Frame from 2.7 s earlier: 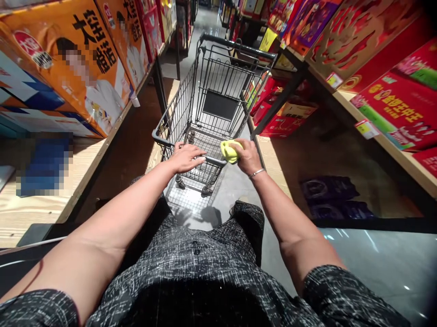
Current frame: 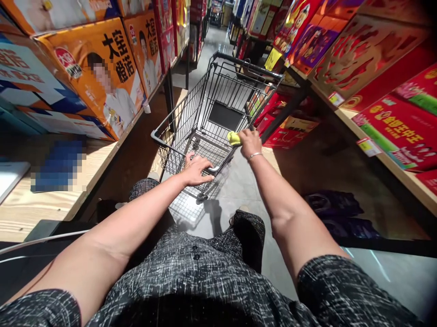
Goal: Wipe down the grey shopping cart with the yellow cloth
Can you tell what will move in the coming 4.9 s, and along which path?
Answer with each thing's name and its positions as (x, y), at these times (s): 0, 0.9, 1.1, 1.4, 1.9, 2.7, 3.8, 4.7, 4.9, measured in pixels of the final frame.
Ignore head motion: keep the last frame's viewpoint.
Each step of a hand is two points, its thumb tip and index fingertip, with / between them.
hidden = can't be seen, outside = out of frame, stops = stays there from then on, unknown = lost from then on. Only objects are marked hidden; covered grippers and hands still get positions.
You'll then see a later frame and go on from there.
grey wire shopping cart: (212, 123) (224, 133) (229, 139) (235, 143) (239, 147) (240, 148) (237, 148) stops
yellow cloth: (234, 138) (229, 152) (200, 177) (193, 193) (210, 177) (281, 151) (199, 179) (214, 178) (239, 158)
left hand: (214, 178)/(212, 172) (198, 162)/(196, 169) (195, 155)/(200, 161) (189, 150)/(194, 158) (185, 142)/(192, 152) (191, 155)/(192, 149) (193, 154)/(193, 159) (193, 145)/(199, 153) (196, 143)/(201, 150)
right hand: (241, 140)/(234, 137) (232, 167)/(231, 149) (206, 184)/(199, 175) (195, 196)/(190, 195) (214, 179)/(209, 175) (287, 160)/(283, 150) (206, 182)/(199, 177) (221, 179)/(215, 174) (238, 165)/(236, 155)

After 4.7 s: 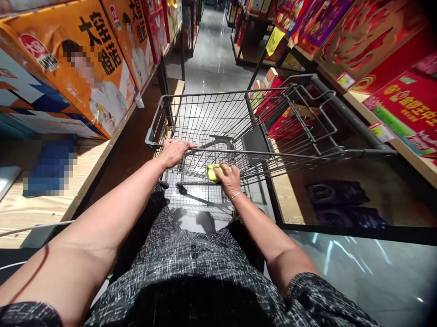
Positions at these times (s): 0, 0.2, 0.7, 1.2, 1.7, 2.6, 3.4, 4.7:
grey wire shopping cart: (234, 141) (235, 139) (232, 139) (229, 136) (229, 137) (226, 135) (219, 136) (219, 134)
yellow cloth: (214, 173) (239, 150) (204, 182) (248, 154) (209, 176) (249, 150) (306, 155) hidden
left hand: (189, 139)/(197, 147) (193, 137)/(199, 144) (200, 144)/(206, 147) (204, 156)/(208, 143) (203, 160)/(213, 141) (215, 161)/(223, 146) (225, 157)/(230, 143) (227, 157)/(229, 147)
right hand: (221, 174)/(215, 168) (239, 158)/(236, 147) (206, 184)/(203, 183) (250, 159)/(246, 151) (215, 176)/(208, 171) (255, 159)/(249, 146) (300, 160)/(300, 150) unknown

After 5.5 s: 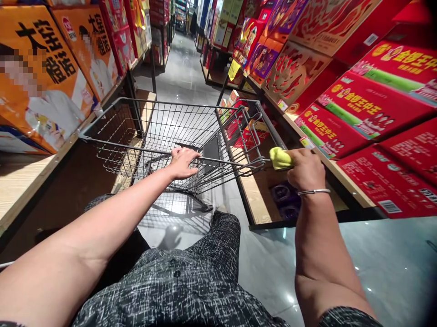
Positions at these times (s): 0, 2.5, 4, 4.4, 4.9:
grey wire shopping cart: (183, 145) (173, 144) (183, 141) stops
yellow cloth: (281, 158) hidden (164, 191) (267, 157) (205, 170)
left hand: (196, 169)/(200, 158) (164, 148)/(171, 159) (156, 144)/(163, 135) (151, 141)/(151, 127) (199, 178)/(190, 152)

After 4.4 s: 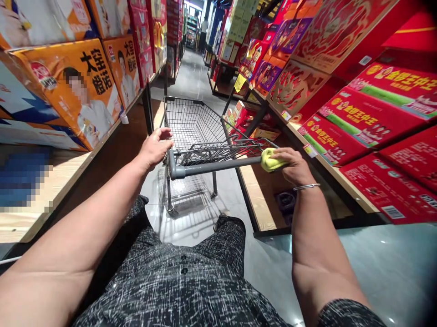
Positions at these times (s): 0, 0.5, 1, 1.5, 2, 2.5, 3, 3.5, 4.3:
grey wire shopping cart: (199, 144) (201, 142) (201, 145) (197, 145) (187, 138) (188, 139) (186, 134) (193, 139) (198, 145)
yellow cloth: (272, 160) (218, 168) (251, 151) (248, 161) (223, 164) (222, 150) (194, 160) (209, 149) (189, 145)
left hand: (172, 143)/(171, 131) (215, 172)/(206, 152) (189, 158)/(184, 159) (147, 128)/(144, 121) (220, 171)/(212, 167) (204, 164)/(202, 158) (187, 151)/(186, 163) (183, 156)/(185, 154) (135, 131)/(138, 121)
right hand: (277, 161)/(270, 159) (217, 186)/(229, 162) (263, 165)/(252, 151) (259, 170)/(248, 158) (228, 172)/(221, 157) (217, 155)/(223, 147) (191, 172)/(192, 160) (213, 159)/(208, 147) (196, 151)/(192, 146)

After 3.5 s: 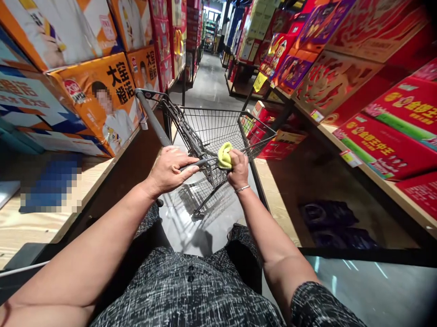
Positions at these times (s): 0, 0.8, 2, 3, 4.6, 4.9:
grey wire shopping cart: (208, 147) (213, 153) (204, 150) (210, 157) hidden (212, 158)
yellow cloth: (225, 156) (204, 151) (183, 121) (203, 117) (230, 129) (226, 162)
left hand: (198, 167)/(199, 163) (151, 139)/(154, 129) (180, 131)/(176, 117) (175, 124)/(180, 107) unknown
right hand: (230, 167)/(224, 154) (212, 158)/(207, 152) (190, 126)/(183, 120) (209, 124)/(204, 117) (231, 129)/(231, 127) (225, 166)/(224, 163)

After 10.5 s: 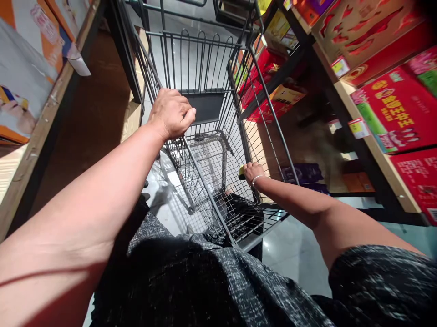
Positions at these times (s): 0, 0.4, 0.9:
yellow cloth: (243, 172) (264, 142) (230, 182)
left hand: (197, 112)/(193, 117) (201, 121)/(204, 118) (208, 137)/(207, 137)
right hand: (246, 173)/(245, 169) (270, 144)/(268, 141) (227, 193)/(228, 182)

